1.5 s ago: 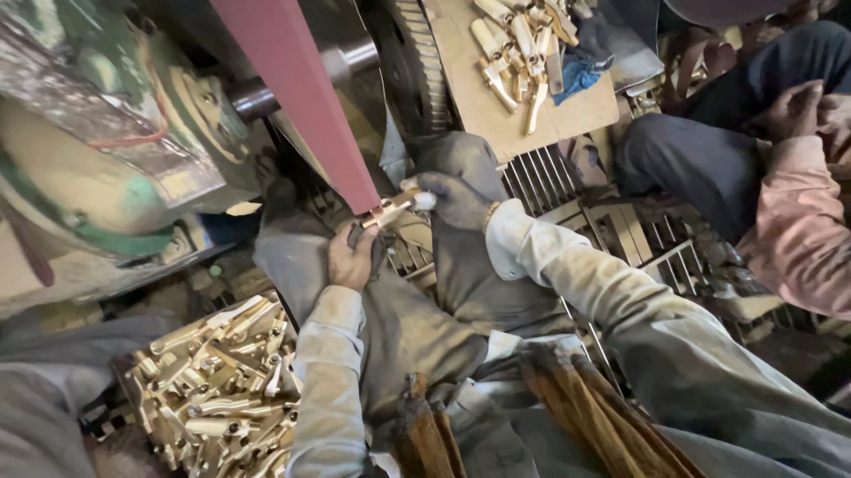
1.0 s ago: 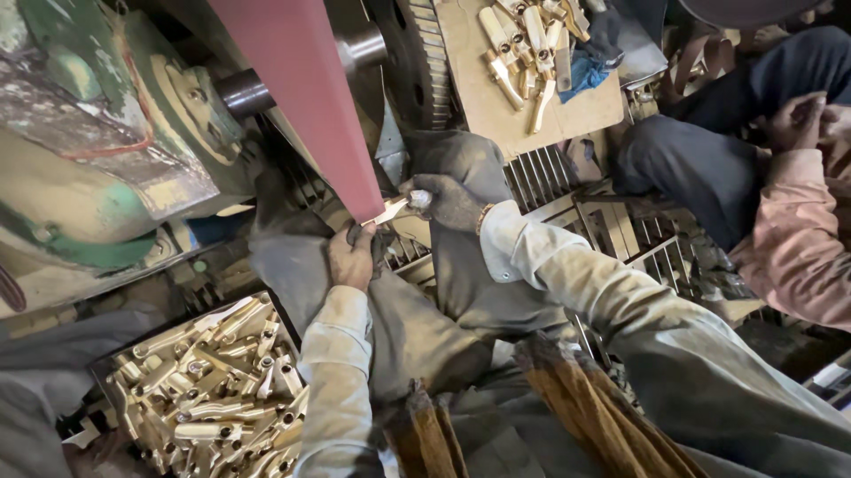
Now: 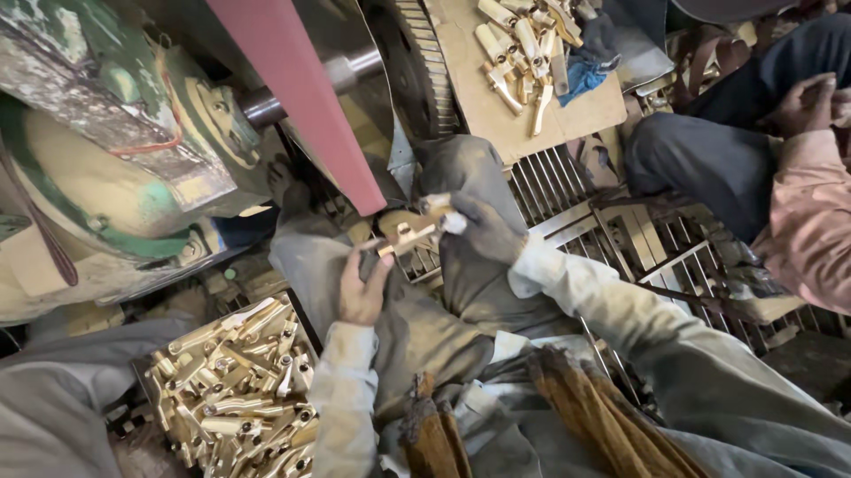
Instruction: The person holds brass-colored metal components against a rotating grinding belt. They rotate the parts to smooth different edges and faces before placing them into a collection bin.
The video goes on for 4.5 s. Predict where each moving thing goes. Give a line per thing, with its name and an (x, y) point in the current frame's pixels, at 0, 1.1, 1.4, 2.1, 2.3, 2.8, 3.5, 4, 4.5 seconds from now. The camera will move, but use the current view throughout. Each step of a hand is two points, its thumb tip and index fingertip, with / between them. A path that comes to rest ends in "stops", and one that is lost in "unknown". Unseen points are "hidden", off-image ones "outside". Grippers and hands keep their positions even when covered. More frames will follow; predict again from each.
brass lever handle: (412, 234) (398, 202) (401, 203) (414, 265) (399, 246) (380, 214) (384, 210) (379, 218) (411, 293)
small dark protective pad: (371, 266) (385, 230) (392, 230) (370, 289) (355, 276) (342, 233) (350, 229) (359, 229) (348, 332)
left hand: (389, 258)/(380, 241) (390, 226)/(388, 216) (398, 228)/(396, 219) (377, 272)/(380, 261) (360, 261)/(355, 255) (342, 218)/(342, 217) (349, 208)/(341, 214) (360, 213)/(343, 212) (356, 317)/(355, 300)
right hand: (445, 223)/(430, 202) (414, 193)/(415, 182) (419, 194)/(416, 180) (456, 262)/(442, 242) (429, 242)/(421, 219) (406, 202)/(402, 197) (399, 194)/(391, 193) (385, 200)/(374, 201) (456, 276)/(447, 255)

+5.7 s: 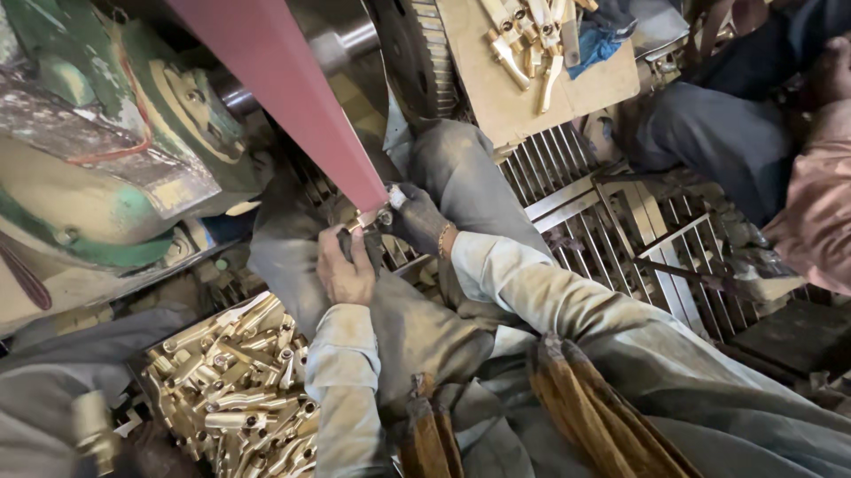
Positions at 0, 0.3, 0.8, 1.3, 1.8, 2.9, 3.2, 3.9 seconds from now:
brass lever handle: (374, 215) (374, 220) (381, 260) (441, 343) (412, 300) (387, 205) (392, 207) (394, 287)
small dark protective pad: (356, 244) (364, 245) (377, 292) (410, 374) (370, 329) (358, 226) (361, 225) (354, 327)
left hand: (356, 231)/(342, 225) (366, 233)/(350, 227) (393, 276)/(371, 262) (374, 340)/(400, 326) (377, 331)/(366, 300) (334, 209)/(344, 199) (337, 208)/(353, 201) (353, 313)/(357, 292)
right hand: (391, 193)/(378, 192) (380, 194)/(369, 194) (394, 253)/(377, 248) (441, 345)/(421, 311) (429, 312)/(420, 278) (401, 202)/(392, 198) (405, 207)/(392, 200) (431, 285)/(412, 261)

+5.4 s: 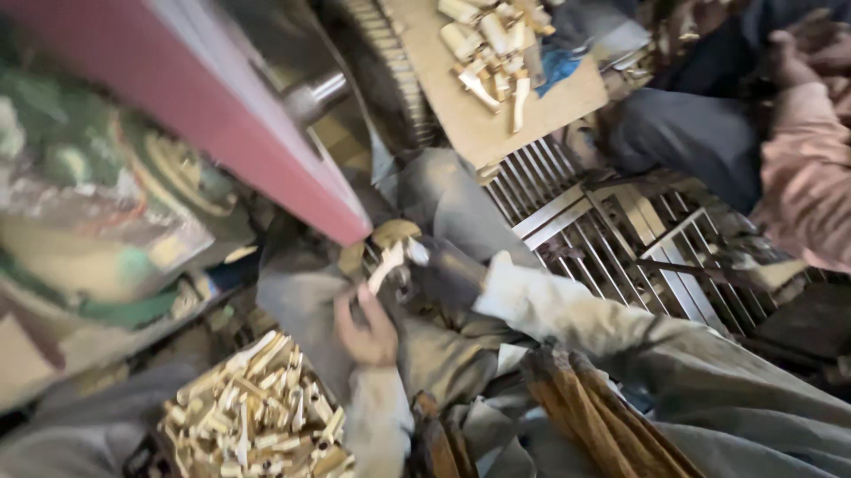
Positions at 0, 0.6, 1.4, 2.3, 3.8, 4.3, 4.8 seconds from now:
brass lever handle: (388, 264) (523, 57) hidden hidden hidden hidden hidden
brass lever handle: hidden hidden hidden hidden (421, 327) (385, 257) (380, 239)
small dark protective pad: (371, 305) (359, 321) (320, 355) (291, 376) (373, 357) (354, 290) (359, 267)
left hand: (364, 290)/(361, 284) (351, 309)/(348, 300) (351, 367)/(321, 346) (299, 366)/(296, 363) (397, 356)/(374, 328) (365, 279)/(362, 270) (363, 252)/(355, 249)
right hand: (417, 238)/(396, 252) (520, 67)/(518, 62) (539, 51)/(538, 36) (440, 231)/(444, 223) (447, 323)/(429, 302) (411, 253)/(392, 237) (402, 228)/(391, 217)

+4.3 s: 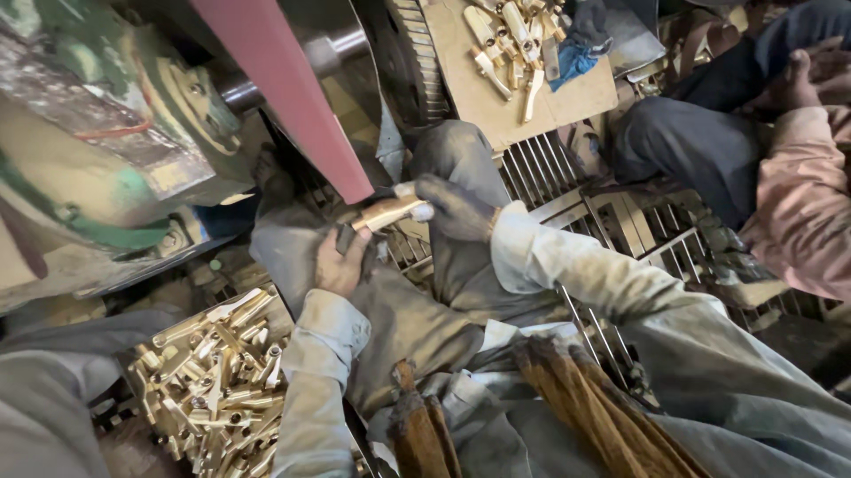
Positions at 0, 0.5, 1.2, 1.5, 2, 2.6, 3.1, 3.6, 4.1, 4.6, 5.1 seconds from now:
brass lever handle: (390, 212) (387, 198) (387, 202) (378, 199) (374, 206) (374, 205) (382, 205) (390, 244) (395, 231) (375, 195) (382, 193)
small dark protective pad: (354, 243) (361, 224) (353, 223) (350, 229) (354, 229) (354, 231) (359, 226) (349, 263) (360, 263) (354, 224) (358, 220)
left hand: (366, 232)/(364, 225) (367, 210)/(360, 207) (366, 209)/(363, 204) (357, 218)/(350, 209) (360, 217)/(362, 217) (358, 216)/(359, 213) (366, 215)/(365, 209) (366, 255)/(362, 242) (376, 253)/(374, 243) (360, 212)/(354, 209) (365, 205)/(360, 197)
right hand: (417, 211)/(401, 191) (410, 189)/(401, 177) (409, 201)/(399, 197) (399, 196)/(391, 181) (397, 202)/(389, 196) (397, 204)/(390, 201) (405, 200)/(400, 186) (428, 233)/(420, 243) (426, 227)/(408, 211) (395, 187)/(382, 177) (400, 185)/(386, 180)

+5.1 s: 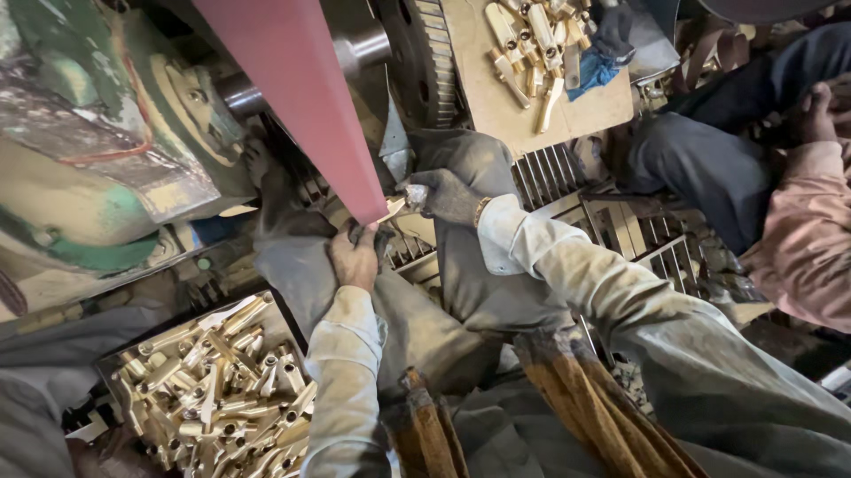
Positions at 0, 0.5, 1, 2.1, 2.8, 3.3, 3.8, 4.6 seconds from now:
brass lever handle: (391, 210) (400, 250) (404, 235) (397, 201) (392, 210) (403, 271) (368, 219) (370, 218)
small dark protective pad: (366, 238) (367, 280) (371, 272) (381, 233) (387, 233) (357, 308) (328, 244) (350, 246)
left hand: (373, 222)/(367, 213) (377, 265)/(372, 254) (378, 257)/(376, 248) (382, 227)/(388, 223) (371, 209)/(384, 205) (362, 291)/(364, 275) (329, 232)/(330, 231) (350, 228)/(335, 230)
right hand: (411, 202)/(396, 196) (436, 239)/(415, 233) (433, 217)/(418, 206) (419, 194)/(408, 183) (415, 215)/(407, 193) (449, 250)/(432, 238) (397, 208)/(395, 203) (385, 192)/(377, 191)

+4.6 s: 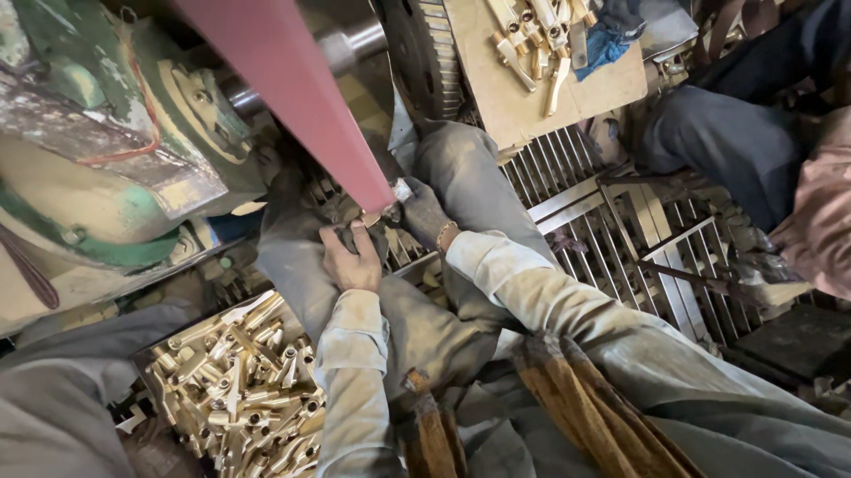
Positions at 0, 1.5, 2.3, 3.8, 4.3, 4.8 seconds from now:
brass lever handle: (378, 212) (434, 315) (384, 214) (406, 246) (365, 261) (356, 222)
small dark protective pad: (358, 240) (408, 343) (350, 254) (382, 265) (328, 305) (327, 252)
left hand: (357, 222)/(343, 226) (407, 309)/(419, 300) (358, 236)/(353, 228) (365, 235)/(382, 249) (343, 285)/(331, 266) (330, 233)/(326, 227)
right hand: (392, 187)/(384, 187) (432, 345)/(410, 316) (411, 193)/(390, 199) (406, 256)/(412, 229) (395, 261)/(383, 242) (372, 232)/(370, 215)

